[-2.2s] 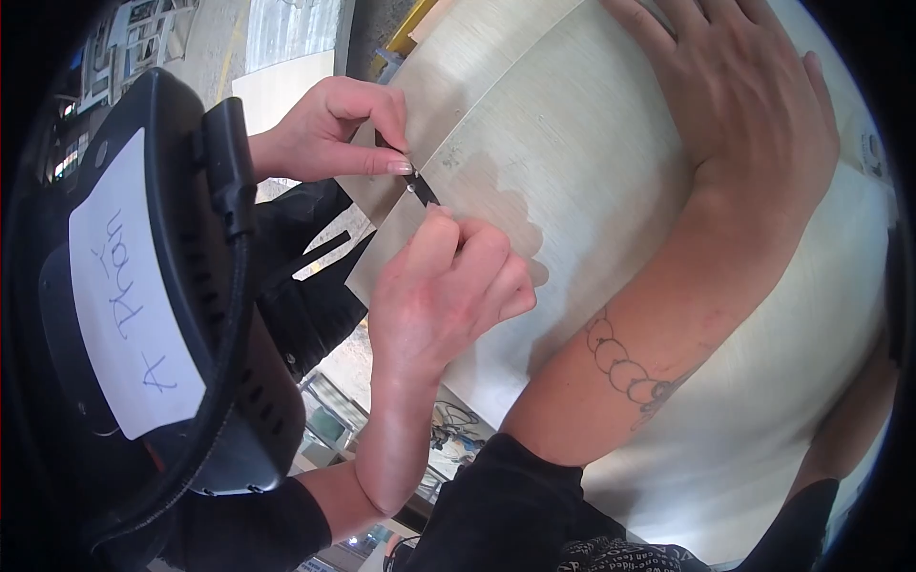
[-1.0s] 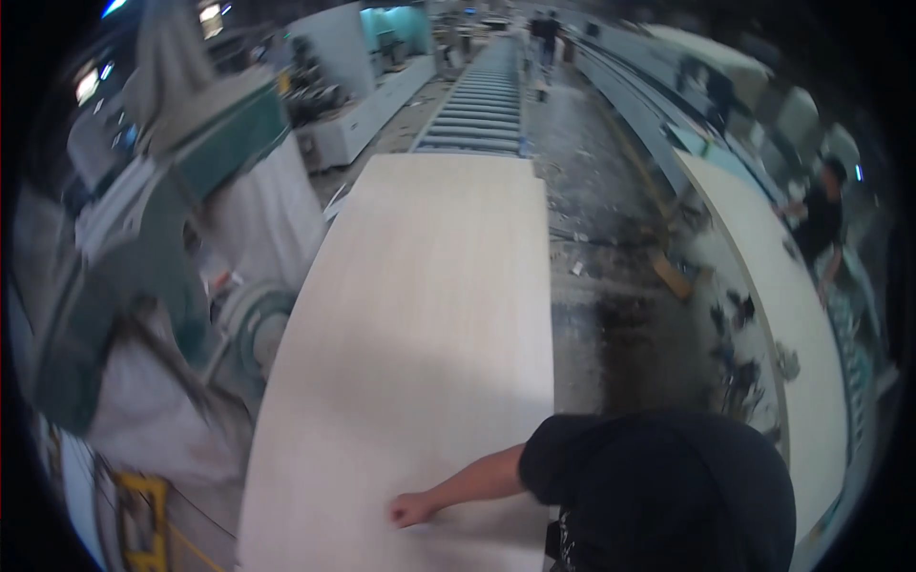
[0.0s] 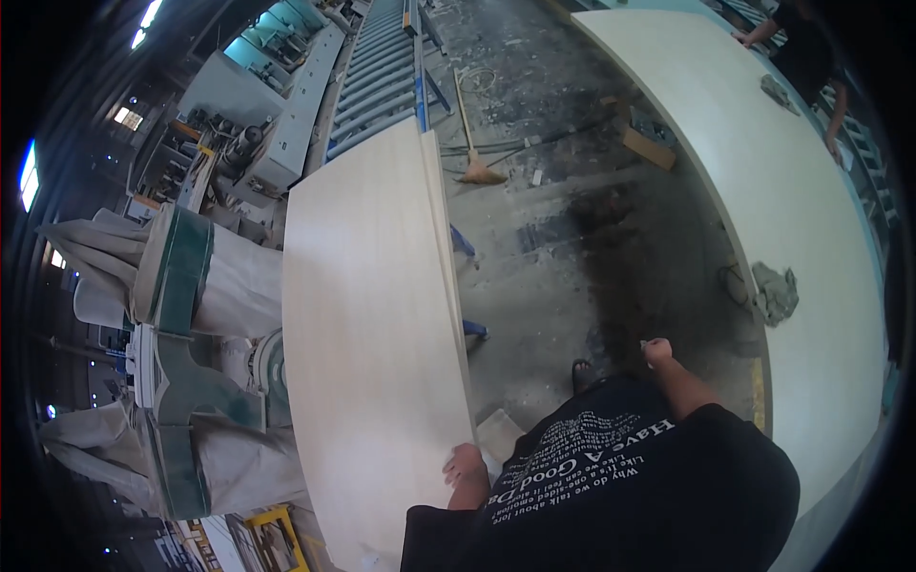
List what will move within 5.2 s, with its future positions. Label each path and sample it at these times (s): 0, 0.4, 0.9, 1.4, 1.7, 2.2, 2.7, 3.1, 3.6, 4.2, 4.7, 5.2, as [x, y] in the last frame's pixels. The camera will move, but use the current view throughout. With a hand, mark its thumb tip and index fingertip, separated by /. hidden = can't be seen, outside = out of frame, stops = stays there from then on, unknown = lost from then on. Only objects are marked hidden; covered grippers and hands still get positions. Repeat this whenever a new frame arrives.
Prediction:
small metal utility blade: [644, 345] [622, 309] [542, 241] [447, 173] [445, 177] [367, 230] [360, 236] stops
left hand: [463, 458]/[448, 470] [468, 422]/[446, 442] [447, 363]/[442, 349] [448, 207]/[456, 214] [439, 202]/[446, 208] [380, 238]/[371, 238] [412, 190]/[398, 182] [439, 179]/[417, 181] [425, 181]/[407, 186] [409, 196]/[400, 201] [404, 200]/[399, 203] [406, 204]/[404, 206]
right hand: [641, 346]/[643, 349] [617, 319]/[622, 322] [604, 282]/[606, 285] [449, 199]/[454, 205] [485, 184]/[492, 189] [654, 123]/[675, 110] [683, 172]/[719, 166] [680, 146]/[720, 169] [672, 143]/[720, 160] stops

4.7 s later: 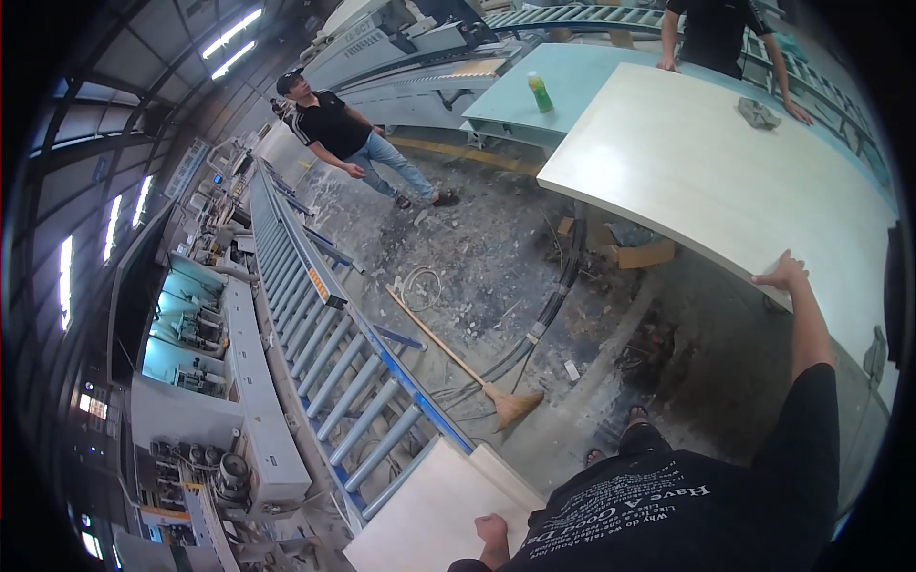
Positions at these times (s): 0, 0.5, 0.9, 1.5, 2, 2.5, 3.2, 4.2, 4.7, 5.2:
small metal utility blade: outside outside outside outside outside [463, 497] [433, 483] [342, 514] [344, 540] hidden
left hand: [492, 514]/[488, 518] [496, 515]/[493, 516] [505, 509]/[495, 514] [513, 508]/[507, 508] [514, 569]/outside [494, 488]/[475, 490] [457, 555]/outside [451, 549]/[473, 569] [453, 549]/[476, 569] unknown
right hand: [757, 286]/[792, 251] [759, 283]/[794, 248] [769, 278]/[791, 248] [622, 344]/[620, 315] [602, 362]/[613, 351] [481, 475]/[457, 464] [451, 469]/[446, 472] [351, 509]/[354, 509] [347, 541]/[347, 542] [349, 545]/[350, 545]

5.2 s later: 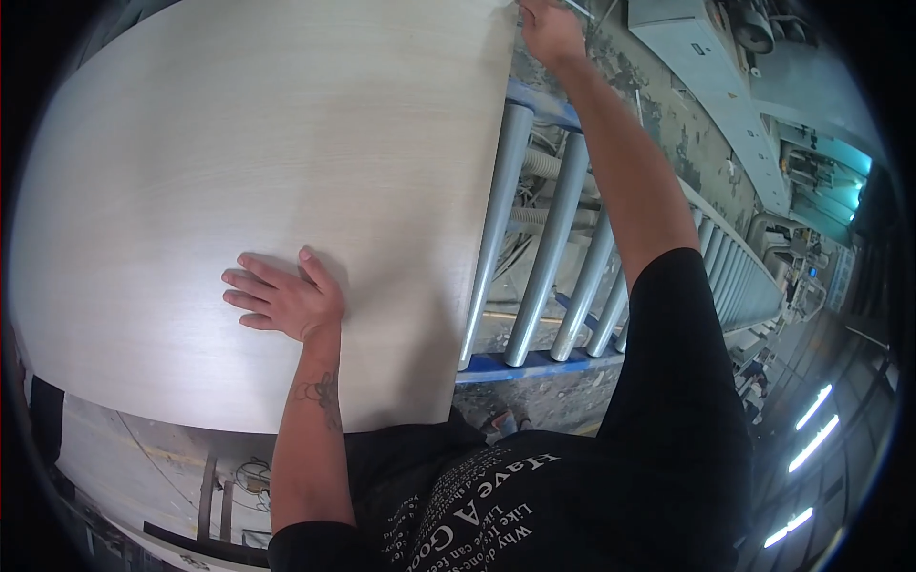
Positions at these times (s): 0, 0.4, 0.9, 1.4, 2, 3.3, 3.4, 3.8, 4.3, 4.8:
small metal utility blade: hidden hidden hidden hidden [488, 182] [471, 282] [468, 290] [462, 318] [455, 357] [447, 393]
right hand: [526, 12]/[526, 11] [520, 44]/[520, 39] [520, 91]/[510, 82] [508, 145]/[496, 131] [502, 198]/[490, 184] [487, 287]/[471, 280] [485, 294]/[469, 288] [477, 321]/[463, 314] [471, 361]/[456, 353] [458, 398]/[449, 389]

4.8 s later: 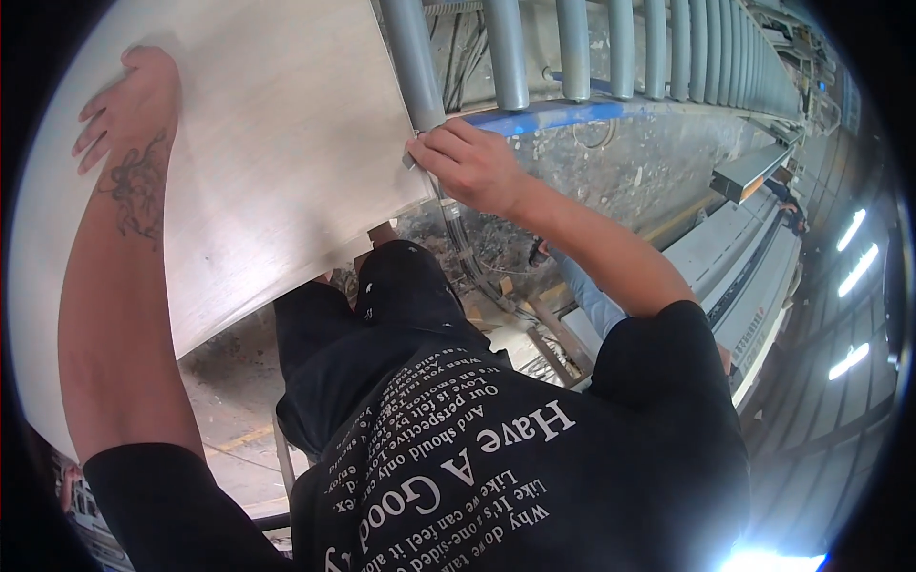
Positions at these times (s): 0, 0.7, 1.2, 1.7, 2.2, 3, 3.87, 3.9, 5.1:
small metal utility blade: [412, 152] [426, 190] [434, 199] [470, 219] [447, 211] [541, 144] hidden hidden hidden
left hand: [126, 54]/[76, 129] [110, 80]/[71, 150] [93, 103]/[62, 167] [107, 89]/[76, 154] [126, 62]/[75, 121] unknown
right hand: [439, 162]/[413, 146] [456, 202]/[428, 184] [459, 209]/[435, 195] [468, 216]/[464, 210] [437, 203]/[440, 178] [535, 157]/[544, 130] unknown

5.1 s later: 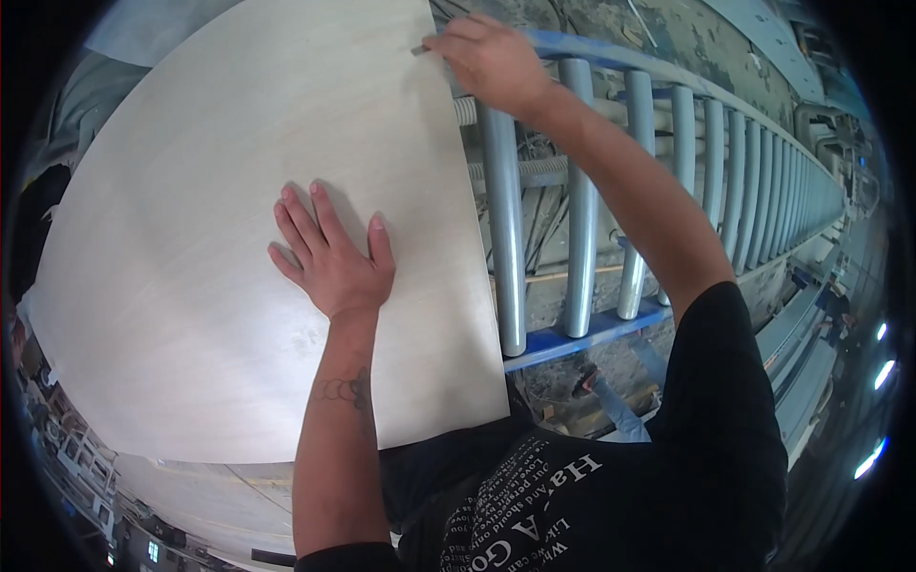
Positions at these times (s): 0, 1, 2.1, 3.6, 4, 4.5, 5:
small metal utility blade: [425, 47] [500, 385] [546, 385] [551, 315] [492, 118] outside [397, 11]
left hand: [375, 220]/[315, 185] [361, 197]/[299, 164] [331, 198]/[288, 163] [417, 259]/[401, 204] [361, 112]/[323, 74] [344, 108]/[315, 72] [347, 104]/[321, 69]
right hand: [445, 57]/[431, 49] [511, 395]/[501, 383] [549, 377]/[542, 380] [553, 321]/[540, 317] [499, 129]/[496, 125] outside/[430, 4] [404, 18]/[420, 26]

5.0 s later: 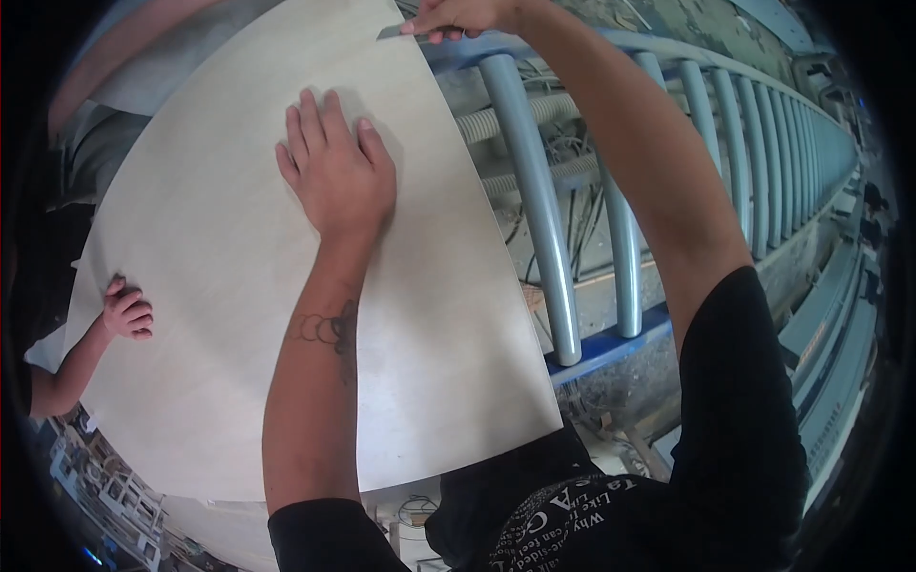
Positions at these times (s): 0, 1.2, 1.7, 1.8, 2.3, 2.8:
small metal utility blade: [396, 30] [405, 57] outside outside outside outside
left hand: [363, 127]/[331, 96] [391, 61]/[364, 85] outside outside outside outside
right hand: [405, 36]/[423, 43] [415, 49]/[436, 67] outside outside outside outside

